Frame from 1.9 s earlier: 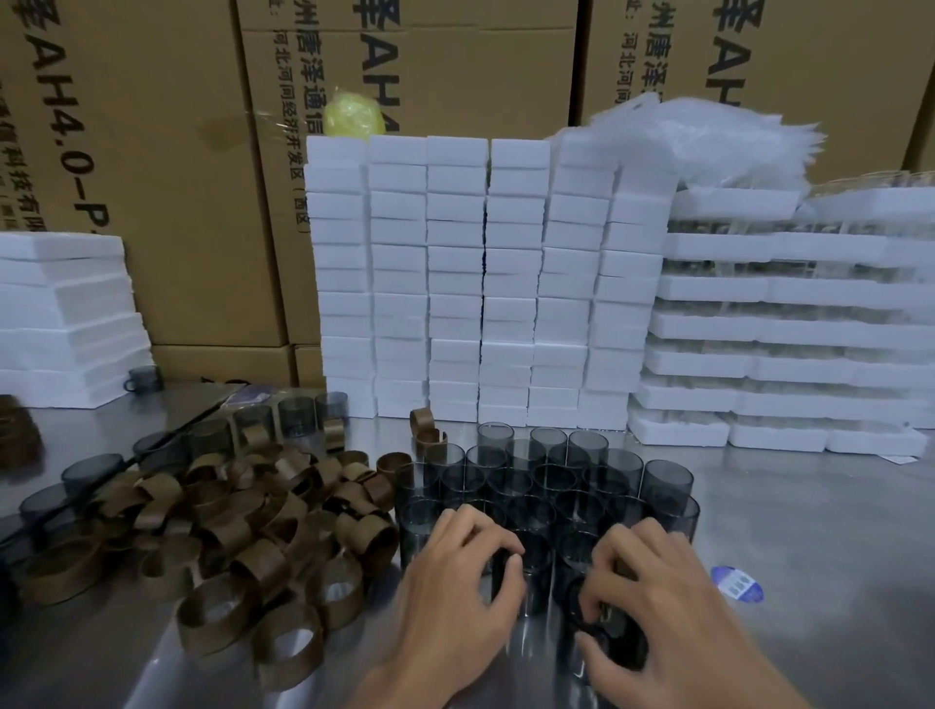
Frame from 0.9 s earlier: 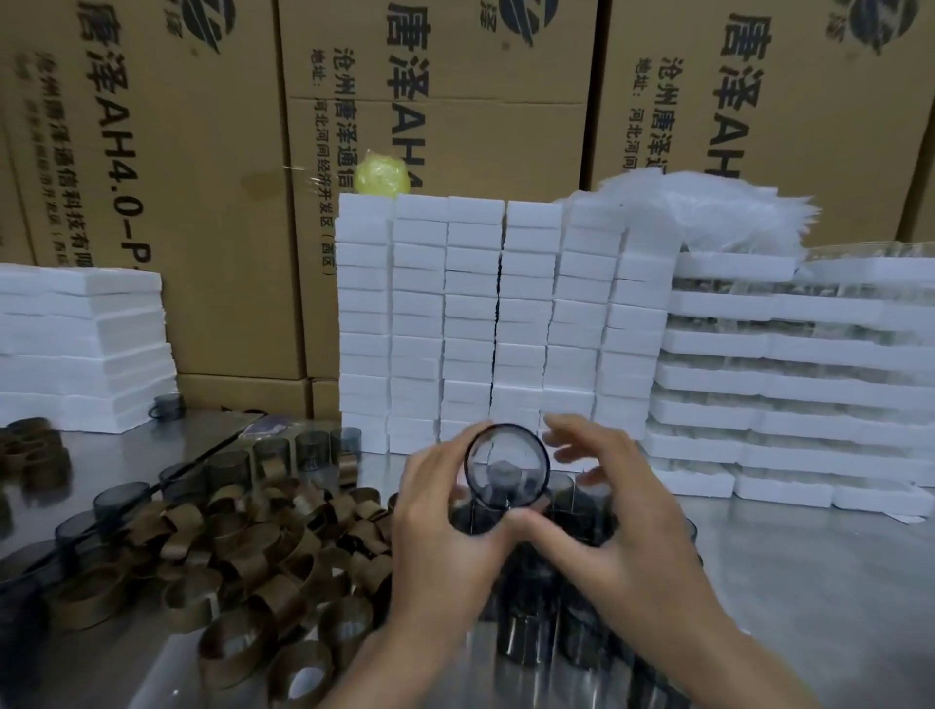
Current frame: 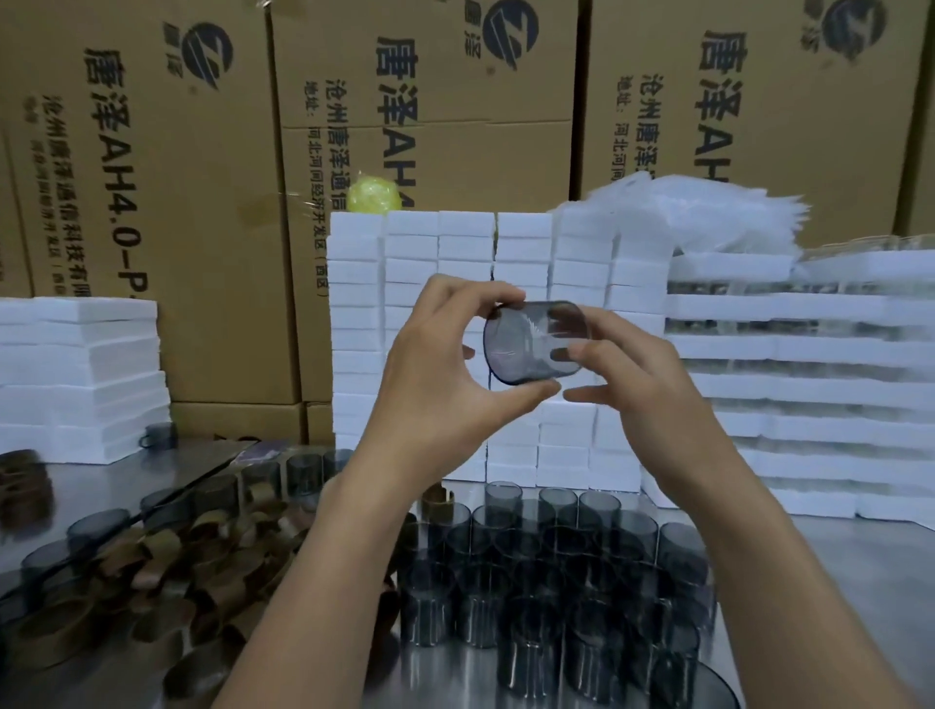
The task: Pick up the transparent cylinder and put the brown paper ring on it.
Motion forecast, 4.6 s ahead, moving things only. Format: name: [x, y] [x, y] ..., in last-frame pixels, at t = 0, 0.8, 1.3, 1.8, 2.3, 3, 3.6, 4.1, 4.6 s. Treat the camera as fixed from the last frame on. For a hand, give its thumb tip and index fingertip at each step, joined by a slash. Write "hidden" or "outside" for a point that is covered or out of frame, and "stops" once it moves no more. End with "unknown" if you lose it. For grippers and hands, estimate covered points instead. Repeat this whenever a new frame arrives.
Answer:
smoky transparent cylinder: [535, 342] [521, 316] [530, 375] [539, 377] [549, 432] [541, 596] [525, 571] [554, 545] [575, 560]
brown paper ring: hidden hidden hidden hidden hidden [383, 541] [453, 560] [503, 556] [525, 549]
left hand: [553, 390]/[522, 299] [534, 313]/[493, 258] [510, 309]/[556, 378] [561, 368]/[542, 331] [395, 524]/[389, 531] [371, 506]/[372, 512] [486, 534]/[486, 546] [500, 545]/[498, 510] [526, 555]/[512, 518]
right hand: [575, 342]/[543, 307] [546, 311]/[537, 267] [537, 390]/[519, 337] [551, 313]/[515, 374] [523, 415]/[546, 399] [507, 618]/[540, 545] [509, 620]/[516, 533] [513, 603]/[545, 509] [506, 606]/[564, 518]

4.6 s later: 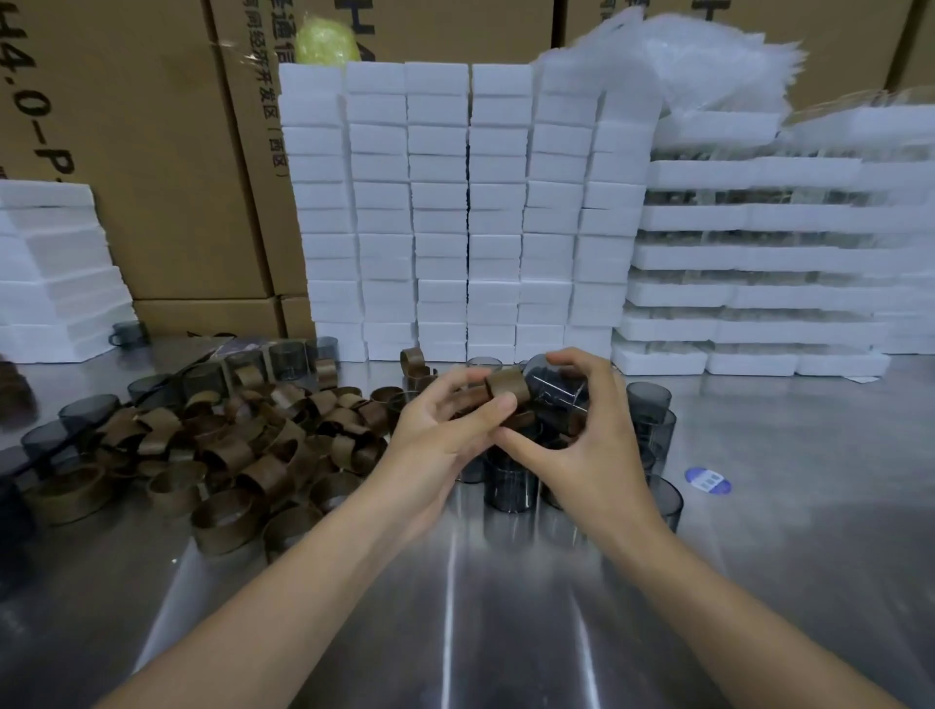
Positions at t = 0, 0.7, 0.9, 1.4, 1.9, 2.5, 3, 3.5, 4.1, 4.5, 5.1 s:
smoky transparent cylinder: [557, 390] [542, 430] [539, 433] [541, 450] [517, 397] [518, 400] [516, 417] [521, 408] [523, 409] [615, 345] [840, 429]
brown paper ring: [510, 392] [517, 440] [528, 450] [544, 454] [515, 401] [520, 404] [516, 421] [523, 407] [523, 410] [614, 352] [835, 444]
left hand: [512, 394]/[497, 369] [510, 374]/[525, 409] [520, 382]/[543, 401] [528, 393]/[551, 413] [476, 368]/[519, 397] [474, 377]/[511, 352] [464, 383]/[510, 401] [473, 376]/[522, 387] [485, 391]/[550, 398] [541, 385]/[515, 342] [497, 390]/[507, 369]
right hand: [495, 435]/[546, 359] [489, 454]/[529, 386] [500, 454]/[525, 363] [515, 459]/[523, 362] [499, 434]/[518, 379] [505, 417]/[527, 357] [471, 445]/[523, 384] [489, 425]/[526, 386] [495, 428]/[533, 364] [579, 356]/[623, 327] [791, 444]/[851, 459]

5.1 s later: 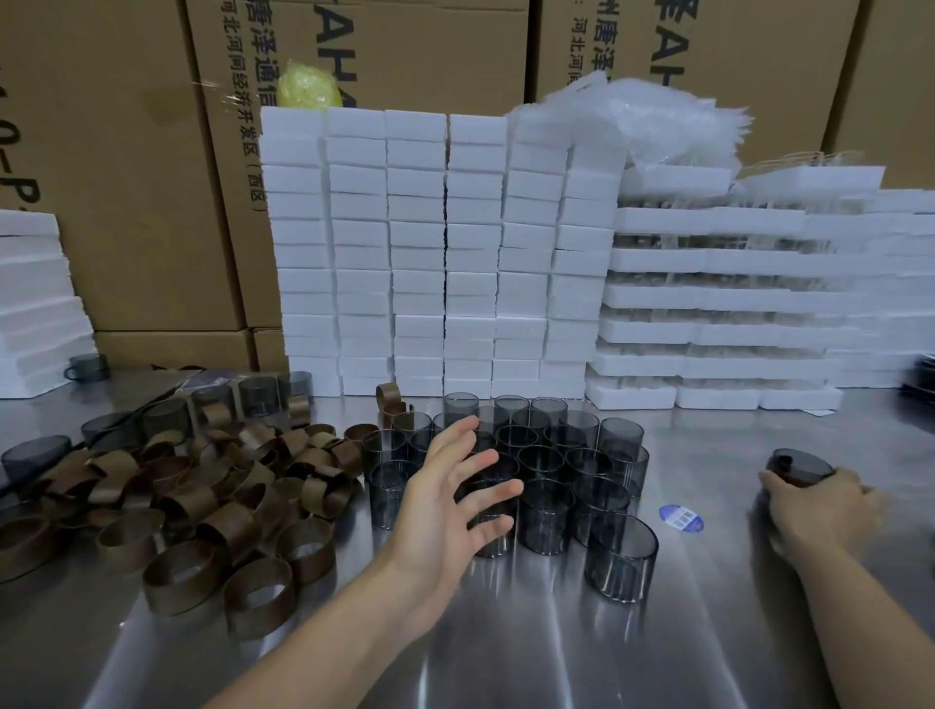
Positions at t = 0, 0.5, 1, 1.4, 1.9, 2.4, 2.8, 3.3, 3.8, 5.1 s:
smoky transparent cylinder: [799, 474] [541, 391] stops
brown paper ring: [796, 485] [543, 401] stops
smoky transparent cylinder: [619, 440] [619, 440] [619, 440] [590, 394] [489, 413] [489, 412] [494, 415] [485, 437] [502, 439] [566, 415]
left hand: [473, 434]/[483, 410] [477, 447]/[499, 439] [497, 456]/[511, 457] [487, 458]/[507, 464] [452, 403]/[508, 428] [499, 431]/[473, 390] [509, 456]/[464, 377] [471, 399]/[504, 402] [461, 427]/[516, 447] [361, 416]/[370, 409]
right hand: [757, 478]/[814, 493] [711, 480]/[696, 448] [628, 490]/[632, 476] [579, 425]/[591, 417] [504, 457]/[515, 395] [490, 456]/[515, 381] [502, 465]/[515, 386] [478, 470]/[495, 382] [509, 422]/[455, 438] [527, 402]/[567, 379]

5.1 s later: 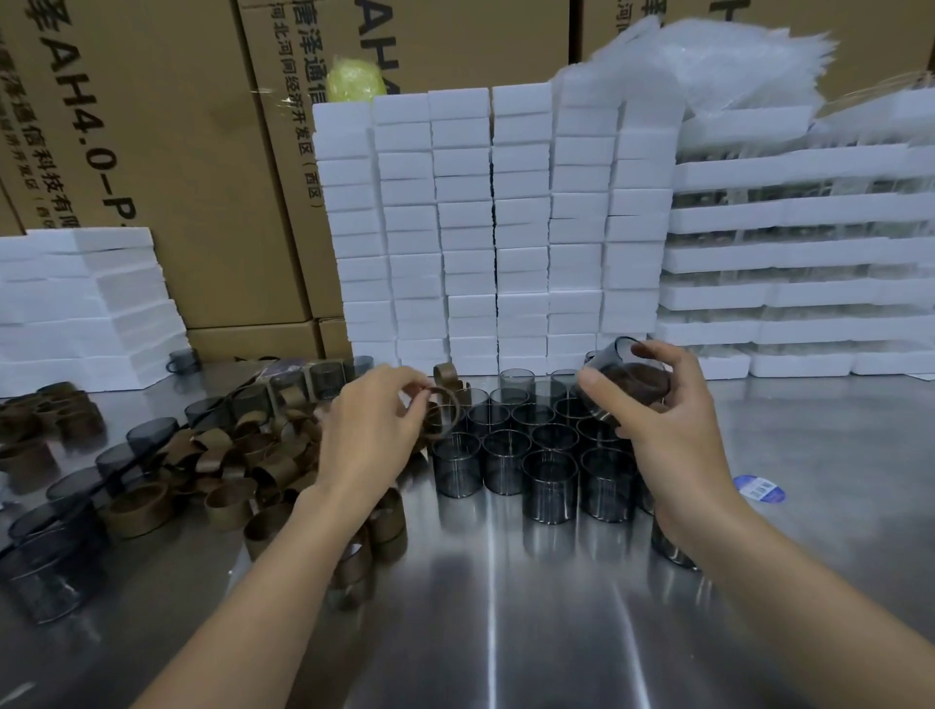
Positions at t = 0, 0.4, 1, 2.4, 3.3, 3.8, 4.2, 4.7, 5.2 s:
smoky transparent cylinder: [625, 377] [595, 399] [580, 403] [604, 425] [559, 451] [528, 403] [522, 405] [516, 430] [520, 430]
brown paper ring: [435, 412] [532, 434] [545, 420] [583, 432] [560, 458] [530, 398] [523, 396] [515, 420] [519, 424]
left hand: [421, 390]/[429, 383] [516, 398]/[523, 392] [526, 407]/[512, 391] [566, 403]/[579, 390] [585, 468]/[586, 414] [507, 358]/[580, 402] [501, 363]/[585, 416] [508, 393]/[574, 434] [510, 398]/[579, 431]
right hand: [583, 366]/[625, 343] [558, 387]/[585, 347] [521, 452]/[565, 368] [548, 434]/[584, 364] [521, 496]/[541, 385] [522, 450]/[533, 387] [522, 445]/[543, 365] [507, 464]/[521, 426] [510, 465]/[530, 436]

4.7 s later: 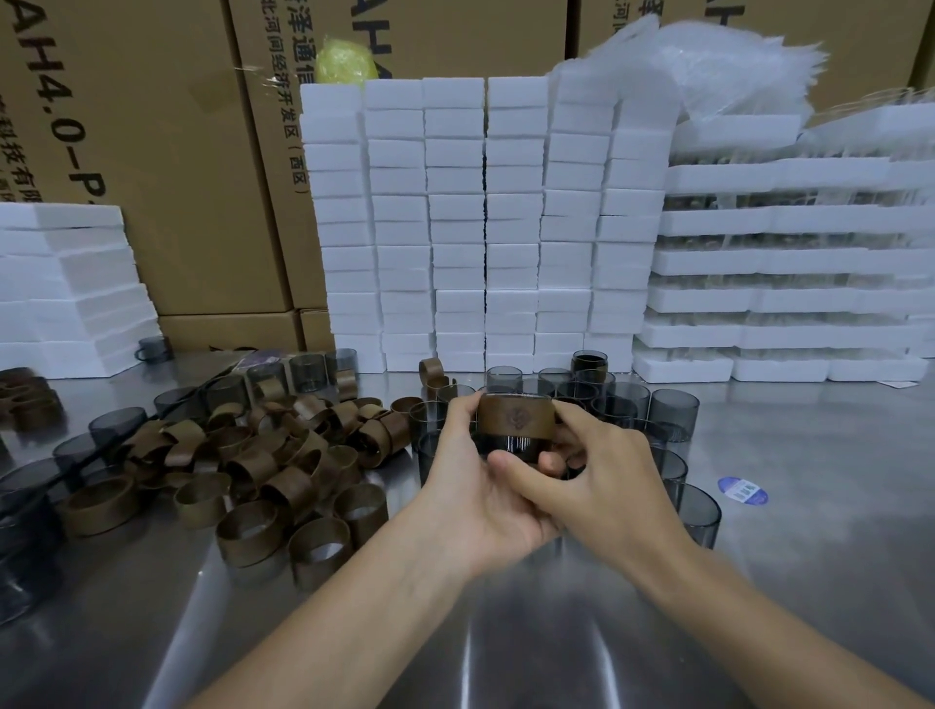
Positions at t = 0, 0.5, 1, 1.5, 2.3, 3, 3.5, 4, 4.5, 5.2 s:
smoky transparent cylinder: [516, 427] [520, 427] [527, 423] [539, 427] [521, 437] [776, 358] [859, 436] [663, 374] stops
brown paper ring: [516, 417] [520, 421] [528, 419] [539, 427] [521, 436] [778, 368] [858, 447] [664, 382] stops
smoky transparent cylinder: [673, 414] [673, 414] [673, 414] [673, 414] [673, 414] [673, 414] [673, 414] [673, 414] [670, 425] [551, 362]
left hand: [501, 389]/[568, 432] [503, 394]/[574, 429] [505, 392]/[582, 432] [514, 398]/[585, 434] [513, 409]/[563, 445] [501, 392]/[555, 422] [512, 396]/[560, 419] [524, 406]/[559, 422] [534, 422]/[557, 432] [495, 359]/[563, 385]
right hand: [499, 462]/[514, 423] [503, 463]/[523, 434] [506, 455]/[533, 405] [513, 448]/[542, 426] [499, 455]/[537, 443] [707, 378]/[760, 360] [801, 451]/[848, 470] [757, 463]/[761, 427] [665, 449]/[670, 438] [559, 418]/[572, 321]

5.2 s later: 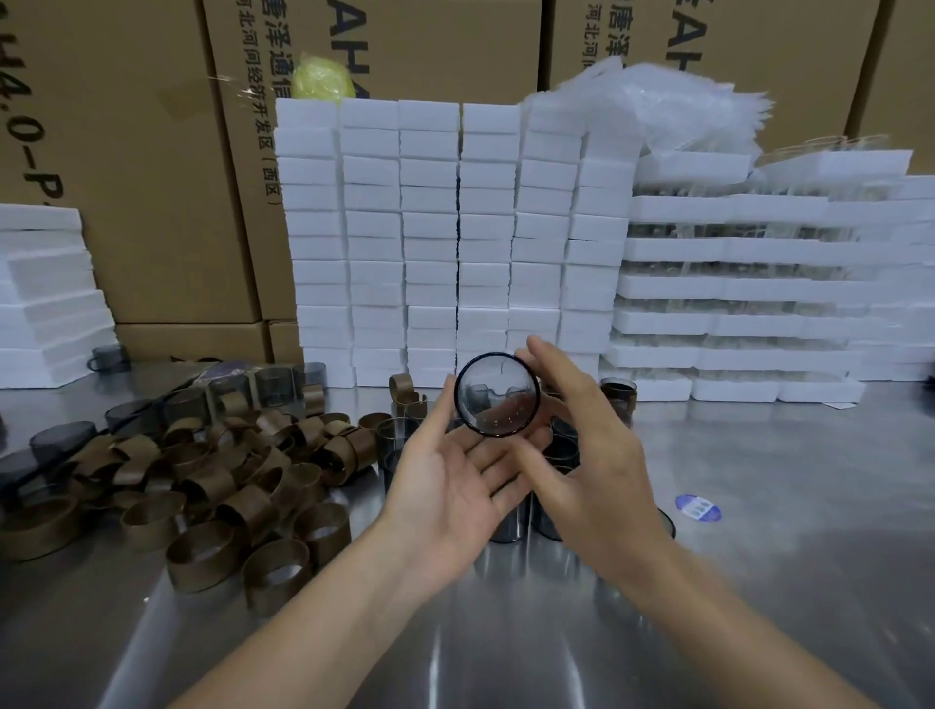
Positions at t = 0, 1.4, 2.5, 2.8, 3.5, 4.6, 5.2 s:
smoky transparent cylinder: [497, 395] [493, 418] [520, 438] [526, 430] [541, 416] [565, 405] [511, 476]
brown paper ring: hidden hidden hidden [314, 431] [479, 419] [522, 428] [522, 490]
left hand: [461, 379]/[526, 406] [472, 386]/[537, 399] [414, 412]/[411, 422] [353, 455]/[344, 417] [480, 447]/[486, 380] [503, 410]/[514, 386] [509, 401]/[534, 420]
right hand: [521, 438]/[534, 345] [516, 422]/[520, 357] [531, 402]/[530, 398] [537, 417]/[556, 400] [534, 416]/[569, 387] [493, 452]/[554, 382] [486, 488]/[530, 397]

